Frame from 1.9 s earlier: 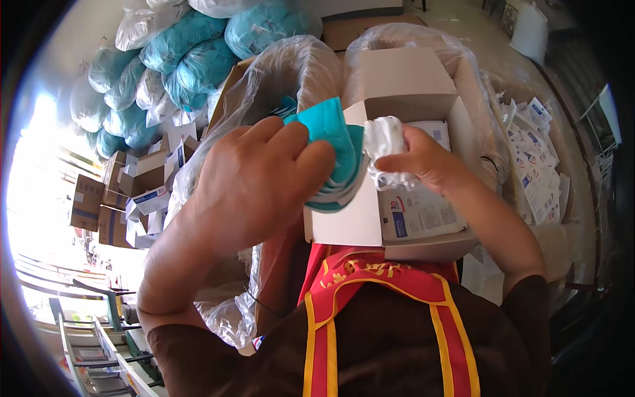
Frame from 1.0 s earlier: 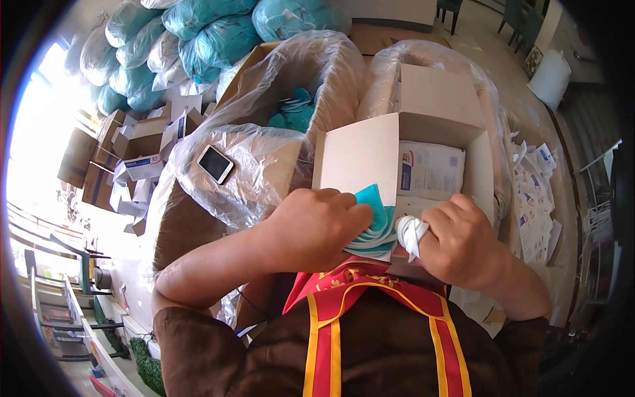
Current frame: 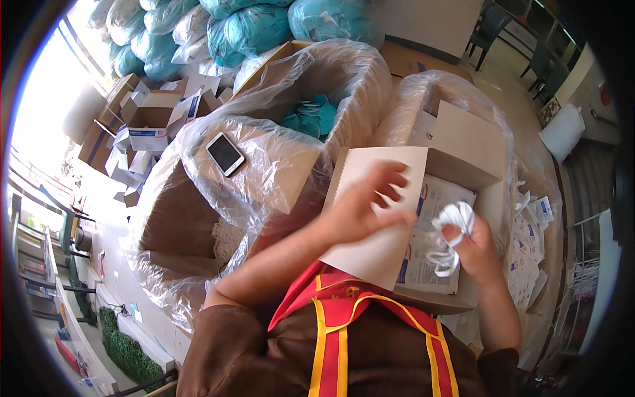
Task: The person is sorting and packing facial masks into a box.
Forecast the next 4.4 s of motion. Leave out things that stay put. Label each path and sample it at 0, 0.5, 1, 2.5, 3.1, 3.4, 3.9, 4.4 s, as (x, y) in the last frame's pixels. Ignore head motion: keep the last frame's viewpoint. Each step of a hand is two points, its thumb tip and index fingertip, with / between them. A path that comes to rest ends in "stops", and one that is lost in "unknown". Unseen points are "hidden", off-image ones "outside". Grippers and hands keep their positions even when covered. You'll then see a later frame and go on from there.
bundle of white elastic straps: (451, 233) (375, 240) (213, 225) hidden hidden hidden hidden hidden
white printed mask packets: (444, 198) (444, 198) (429, 201) (456, 235) (449, 238) (443, 233) (439, 274) (435, 253)
pair of teal masks: hidden hidden hidden hidden (428, 267) (435, 287) (441, 271) (446, 254)
left hand: (407, 222)/(403, 168) (376, 245)/(383, 212) (204, 207)/(185, 184) (443, 218)/(438, 217) (425, 195)/(417, 204) (429, 202)/(425, 204) (443, 235)/(445, 232) (416, 178)/(413, 185)
right hand: (446, 227)/(439, 223) (381, 285)/(370, 247) (431, 215)/(428, 199) (464, 243)/(470, 243) (426, 311)/(429, 309) (449, 321)/(454, 317) (456, 247)/(468, 242) (427, 310)/(433, 308)

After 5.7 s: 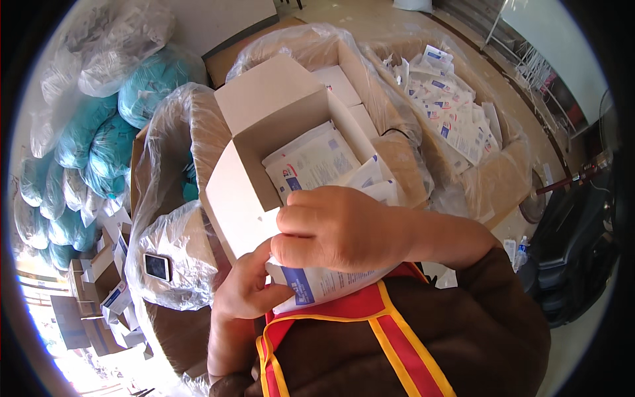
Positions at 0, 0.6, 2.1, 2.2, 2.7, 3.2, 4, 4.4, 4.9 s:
white printed mask packets: (337, 253) (332, 244) (294, 240) (297, 239) (303, 243) (310, 259) (438, 114) (423, 112) (423, 112)
pair of teal masks: hidden hidden hidden (283, 240) (293, 242) (304, 245) (214, 168) (264, 158) (245, 171)
left hand: (292, 291)/(295, 243) (296, 283)/(308, 263) (270, 259)/(265, 212) (276, 254)/(267, 211) (276, 255)/(277, 219) (297, 270)/(288, 235) (196, 201)/(187, 188) (254, 187)/(237, 189) (212, 198)/(217, 198)
right hand: (296, 255)/(294, 249) (304, 271)/(298, 266) (354, 198)/(351, 189) (350, 197)/(347, 189) (352, 209)/(347, 199) (352, 226)/(348, 219) (473, 124)/(469, 119) (443, 94)/(437, 80) (351, 206)/(346, 197)

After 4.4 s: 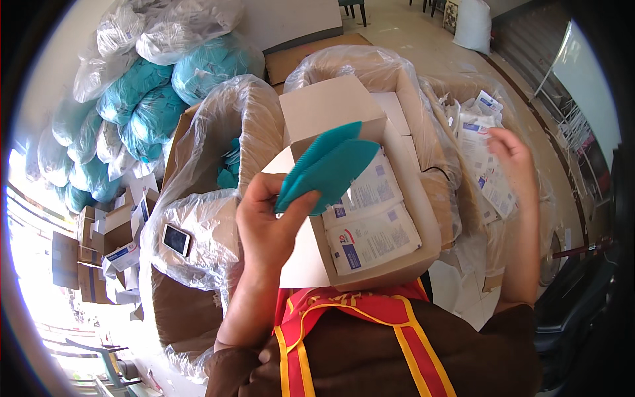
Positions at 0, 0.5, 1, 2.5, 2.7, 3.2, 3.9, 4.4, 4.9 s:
pair of teal masks: (327, 171) (310, 179) (264, 234) (317, 269) (322, 275) (319, 284) (289, 272) (301, 287) (271, 256)
white printed mask packets: (365, 189) (365, 189) (365, 189) (357, 210) (361, 222) (370, 245) (350, 231) (365, 240) (339, 242)
left hand: (311, 194)/(295, 192) (271, 194)/(275, 195) (194, 199)/(224, 218) (321, 207)/(313, 213) (328, 217)/(322, 219) (329, 221)/(328, 221) (306, 215)/(303, 213) (309, 218)/(305, 222) (267, 189)/(262, 194)
right hand: (491, 146)/(489, 131) (395, 233)/(395, 224) (305, 252)/(299, 238) (369, 197)/(358, 185) (360, 215)/(357, 203) (345, 230)/(350, 222) (351, 242)/(345, 230) (332, 231)/(337, 229) (357, 308)/(353, 306)

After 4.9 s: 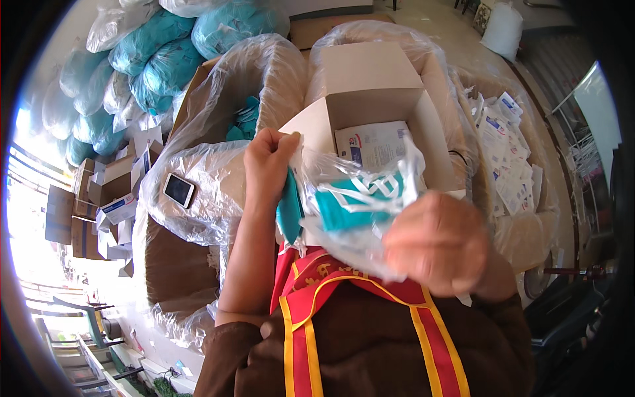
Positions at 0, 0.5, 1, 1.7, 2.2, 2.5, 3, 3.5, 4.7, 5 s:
pair of teal masks: (289, 208) (306, 263) (319, 254) (346, 212) (324, 219) (300, 217) (300, 195) (315, 157) (268, 235) (281, 232)
white printed mask packets: (362, 203) (374, 218) (376, 220) (502, 146) stops
pair of teal masks: (359, 201) (370, 199) (381, 196) (389, 130) (370, 144) (349, 138) (307, 172) (318, 148) (273, 231) (286, 228)
left hand: (296, 136)/(289, 142) (338, 229)/(364, 193) (347, 206)/(348, 189) (365, 145)/(355, 137) (331, 135)/(328, 136) (309, 138)/(311, 133) (240, 112)/(283, 113) (253, 122)/(287, 124) (239, 158)/(244, 184) (260, 155)/(260, 182)
right hand: (397, 264)/(399, 259) (395, 202)/(399, 196) (456, 206)/(457, 198) (460, 145)/(464, 114) (406, 179)/(409, 166) (418, 181)/(416, 170) (328, 207)/(325, 195) (349, 171)/(326, 110) (374, 166)/(363, 141) (363, 155)/(359, 131)

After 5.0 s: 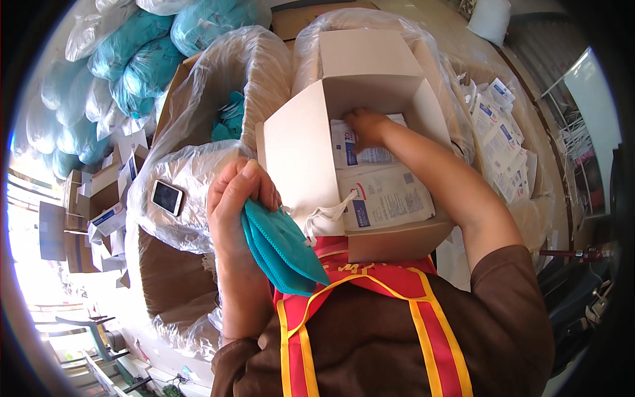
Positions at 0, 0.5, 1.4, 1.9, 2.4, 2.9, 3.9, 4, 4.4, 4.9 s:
pair of teal masks: (280, 248) (290, 247) (352, 209) (336, 213) (334, 223) (354, 235) (335, 236) (339, 238) (336, 234) (303, 217)
pair of teal masks: (285, 243) (297, 243) (360, 207) (343, 210) (346, 221) (365, 230) (348, 231) (353, 233) (349, 229) (312, 213)
white printed mask packets: (369, 141) (374, 144) (417, 167) (407, 152) (401, 186) (415, 197) (404, 169) (400, 164) (413, 161) (400, 162)
pair of teal masks: hidden hidden hidden (398, 180) hidden hidden hidden hidden (397, 160) hidden
left hand: (248, 165)/(251, 195) (262, 165)/(263, 193) (349, 143)/(344, 145) (329, 129)/(332, 143) (356, 162)/(357, 157) (363, 160)/(360, 166) (362, 177)/(357, 167) (355, 167)/(349, 169) (336, 151)/(337, 166) (300, 153)/(296, 147)
right hand: (354, 148)/(349, 123) (353, 138)/(351, 124) (392, 142)/(391, 133) (389, 241)/(387, 233) (401, 181)/(404, 176) (390, 178)/(397, 171) (418, 139)/(424, 136) (419, 149)/(420, 144) (404, 214)/(405, 211) (411, 161)/(421, 156)

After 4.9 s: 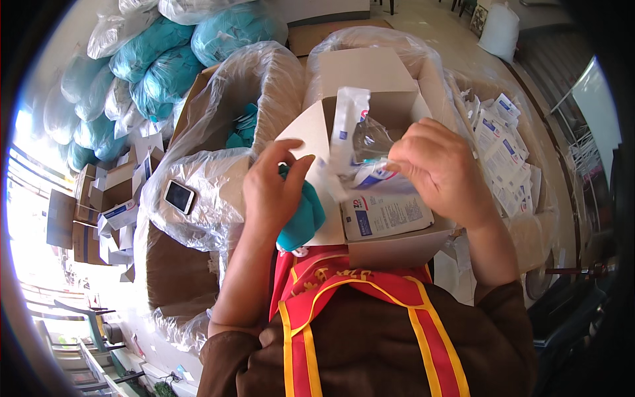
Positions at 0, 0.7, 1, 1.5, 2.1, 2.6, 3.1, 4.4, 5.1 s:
pair of teal masks: (301, 216) (304, 259) (307, 260) (309, 263) (311, 207) (349, 218) (311, 229) (316, 124) (313, 93)
pair of teal masks: (310, 213) (317, 259) (320, 260) (318, 264) (319, 205) (360, 215) (321, 227) (316, 121) (313, 93)
white printed mask packets: (382, 164) (387, 211) (387, 215) (365, 204) (511, 157) (506, 152) stops
pair of teal masks: hidden hidden hidden hidden (348, 122) (385, 133) (362, 166) (320, 129) (313, 101)
left hand: (302, 158)/(298, 153) (350, 230)/(359, 190) (354, 232)/(360, 195) (335, 210)/(335, 189) (310, 137)/(304, 130) (361, 153)/(351, 144) (338, 156)/(337, 149) (261, 112)/(260, 87) (343, 136)/(322, 101)
right hand: (396, 165)/(404, 160) (390, 181)/(398, 175) (383, 179)/(390, 177) (393, 197)/(402, 177) (536, 166)/(532, 166) (443, 147)/(440, 120) (406, 164)/(403, 154) (346, 151)/(345, 72) (386, 146)/(383, 52)

